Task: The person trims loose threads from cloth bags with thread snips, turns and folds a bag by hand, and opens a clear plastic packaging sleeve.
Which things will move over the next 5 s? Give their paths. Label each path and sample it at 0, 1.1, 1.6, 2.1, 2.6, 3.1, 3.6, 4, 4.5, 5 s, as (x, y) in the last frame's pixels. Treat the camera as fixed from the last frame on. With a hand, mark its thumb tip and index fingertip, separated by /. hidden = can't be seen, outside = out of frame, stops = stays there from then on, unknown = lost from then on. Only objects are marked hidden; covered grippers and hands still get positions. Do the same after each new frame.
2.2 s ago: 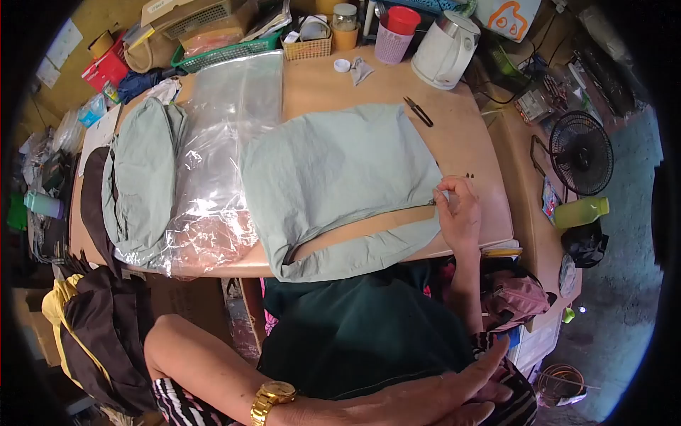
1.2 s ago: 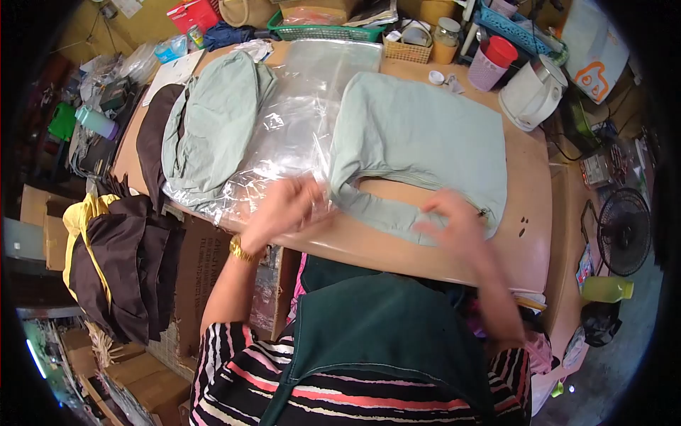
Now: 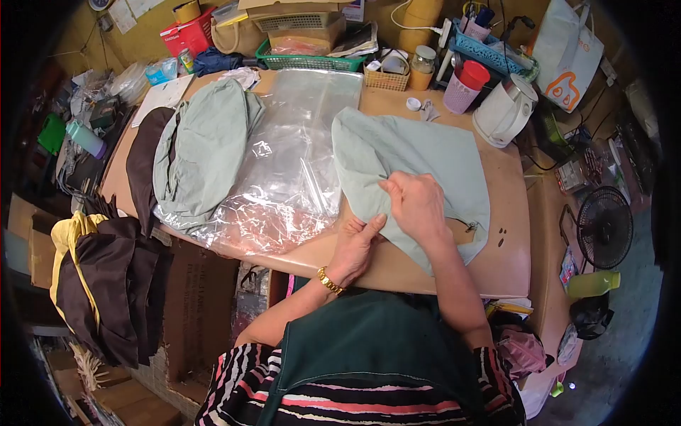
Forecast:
pale green cloth shoulder bag: (420, 158) (406, 156) (401, 160) (400, 161) (402, 162) (398, 157) (400, 158) stops
left hand: (380, 212)/(386, 207) (372, 219)/(382, 227) (323, 189)/(337, 188) (391, 237)/(389, 238) (354, 198)/(361, 198) (389, 222)/(399, 223) (355, 206)/(379, 220) (384, 226)/(384, 243) (398, 239)/(398, 254) (395, 227)/(393, 244)
right hand: (385, 185)/(395, 188) (391, 204)/(395, 207) (406, 223)/(412, 229) (391, 205)/(398, 206) (405, 224)/(416, 233) (417, 212)/(415, 215) (423, 224)/(427, 222) (425, 207)/(427, 207) (422, 202)/(423, 201) (443, 216)/(443, 218)

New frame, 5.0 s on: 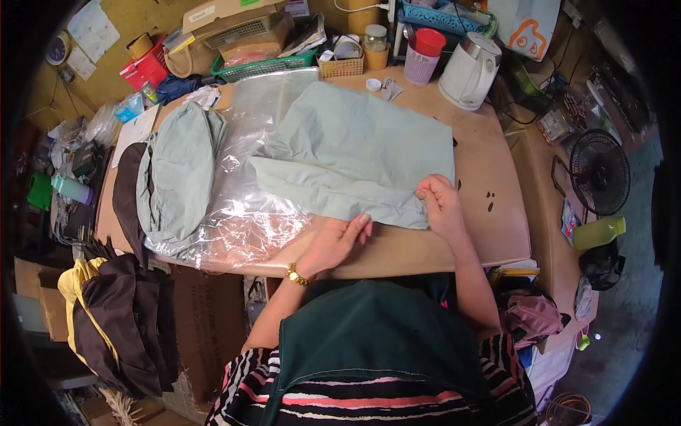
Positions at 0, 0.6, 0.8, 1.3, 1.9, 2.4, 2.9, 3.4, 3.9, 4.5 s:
pale green cloth shoulder bag: (364, 144) (363, 138) (363, 138) (372, 135) (378, 140) (381, 143) (386, 158) (386, 158) (386, 158) (378, 167)
left hand: (366, 213)/(369, 231) (365, 217)/(363, 242) (378, 205)/(382, 229) (395, 191)/(381, 184) (405, 204)/(393, 198) (412, 217)/(394, 208) (344, 244)/(345, 232) (254, 319)/(253, 283) unknown
right hand: (418, 192)/(419, 194) (418, 189)/(423, 192) (415, 191)/(420, 193) (434, 181)/(440, 182) (419, 209)/(418, 213) (430, 201)/(414, 197) (483, 211)/(478, 215) (426, 219)/(427, 210) (398, 238)/(393, 208) (457, 135)/(455, 133)

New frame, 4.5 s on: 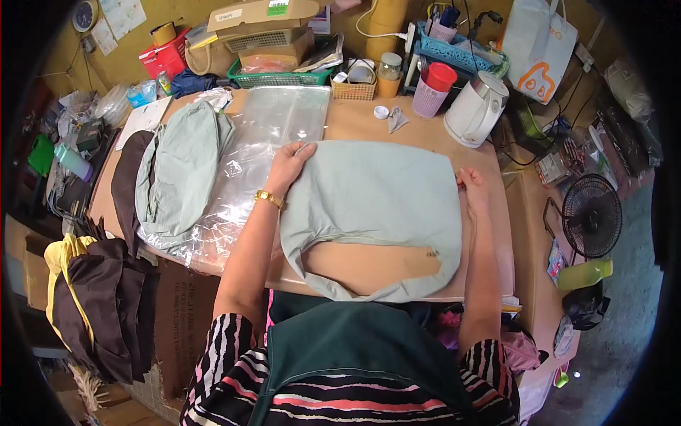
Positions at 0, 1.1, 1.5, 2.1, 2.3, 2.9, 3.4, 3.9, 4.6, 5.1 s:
pale green cloth shoulder bag: (375, 194) (378, 233) (374, 234) (378, 236) (381, 233) (387, 224) (395, 238) (379, 240) (365, 248) (380, 247)
left hand: (317, 150)/(316, 155) (302, 256)/(295, 238) (307, 240)/(300, 224) (308, 201)/(302, 201) (316, 203)/(310, 193) (470, 232)/(462, 227) (399, 235)/(385, 223) (285, 257)/(278, 269) (316, 217)/(295, 224) (229, 187)/(218, 173)
right hand: (455, 171)/(453, 169) (457, 268)/(461, 264) (447, 276)/(450, 264) (462, 223)/(463, 219) (461, 221)/(458, 221) (451, 264)/(440, 277) (463, 236)/(461, 239) (453, 221)/(460, 215) (364, 237)/(370, 227) (447, 233)/(454, 226)

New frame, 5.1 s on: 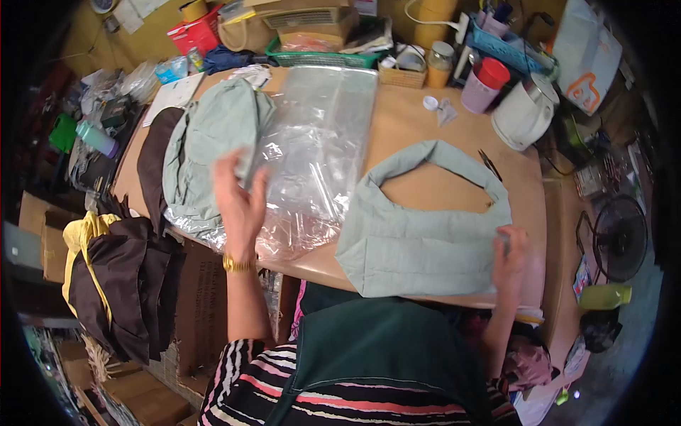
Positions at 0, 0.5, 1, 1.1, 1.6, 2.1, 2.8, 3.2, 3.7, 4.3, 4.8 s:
pale green cloth shoulder bag: (424, 247) (438, 240) (443, 231) (445, 231) (435, 236) (433, 226) (443, 240) (437, 241) (429, 242) hidden hidden
small grey cloth scrap: (445, 111) (445, 111) (445, 111) (445, 111) (445, 111) (445, 111) (445, 111) (450, 117) (436, 204) (418, 201) (434, 202)
left hand: (272, 176)/(260, 158) (409, 245)/(415, 204) (391, 227)/(390, 192) (377, 231)/(378, 206) (346, 256)/(355, 243) (405, 228)/(389, 186) (438, 261)/(448, 226) unknown
right hand: (492, 241)/(500, 235) (458, 242)/(482, 218) (501, 239)/(511, 220) (500, 250)/(507, 236) (492, 280)/(495, 271) (454, 250)/(479, 218) (482, 156)/(480, 153) (450, 118)/(449, 111) (446, 211)/(443, 209) (430, 217)/(427, 211) (439, 217)/(433, 210)

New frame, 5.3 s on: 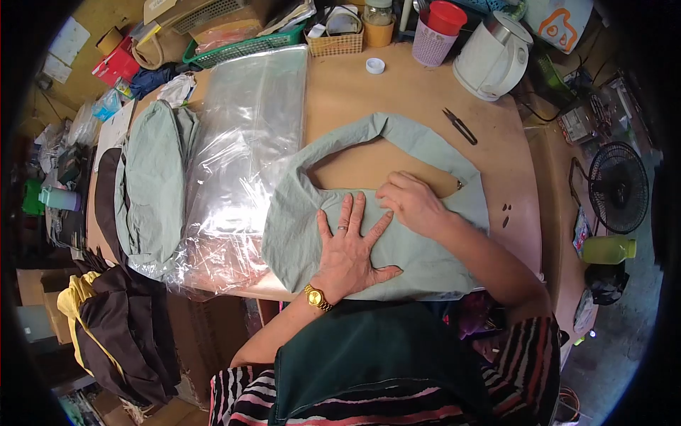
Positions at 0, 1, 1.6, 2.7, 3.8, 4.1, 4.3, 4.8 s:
small grey cloth scrap: (381, 199) hidden hidden hidden hidden hidden hidden (430, 181)
right hand: (398, 204)/(396, 202) (394, 203)/(392, 201) (385, 207)/(383, 203) (392, 218)/(389, 220) (347, 206)/(342, 205) (346, 147)/(342, 145) (430, 211)/(430, 207) (438, 183)/(436, 181)

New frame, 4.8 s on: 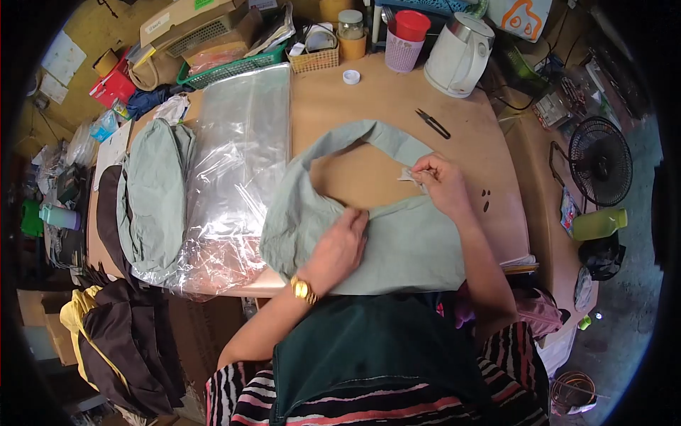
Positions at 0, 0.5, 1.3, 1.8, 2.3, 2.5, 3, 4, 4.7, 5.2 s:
pale green cloth shoulder bag: (383, 245) (375, 247) (387, 217) (390, 216) (383, 229) (382, 218) (383, 223) (370, 230) (370, 223) (379, 228)
small grey cloth scrap: (410, 177) (396, 138) (371, 78) stops
left hand: (362, 237)/(365, 210) (364, 246)/(369, 216) (370, 272)/(384, 220) (318, 259)/(340, 226) (313, 143)/(338, 147) (277, 156)/(298, 149) (301, 168)/(323, 162) (320, 199)/(334, 220) (298, 157)/(330, 158) (320, 137)/(353, 142)
right hand: (413, 174)/(412, 172) (413, 185)/(409, 185) (476, 244)/(479, 224) (436, 226)/(451, 195) (448, 140)/(411, 148) (484, 160)/(446, 143) (350, 173)/(357, 177) (301, 159)/(319, 157) (363, 151)/(375, 158) (399, 138)/(409, 144)

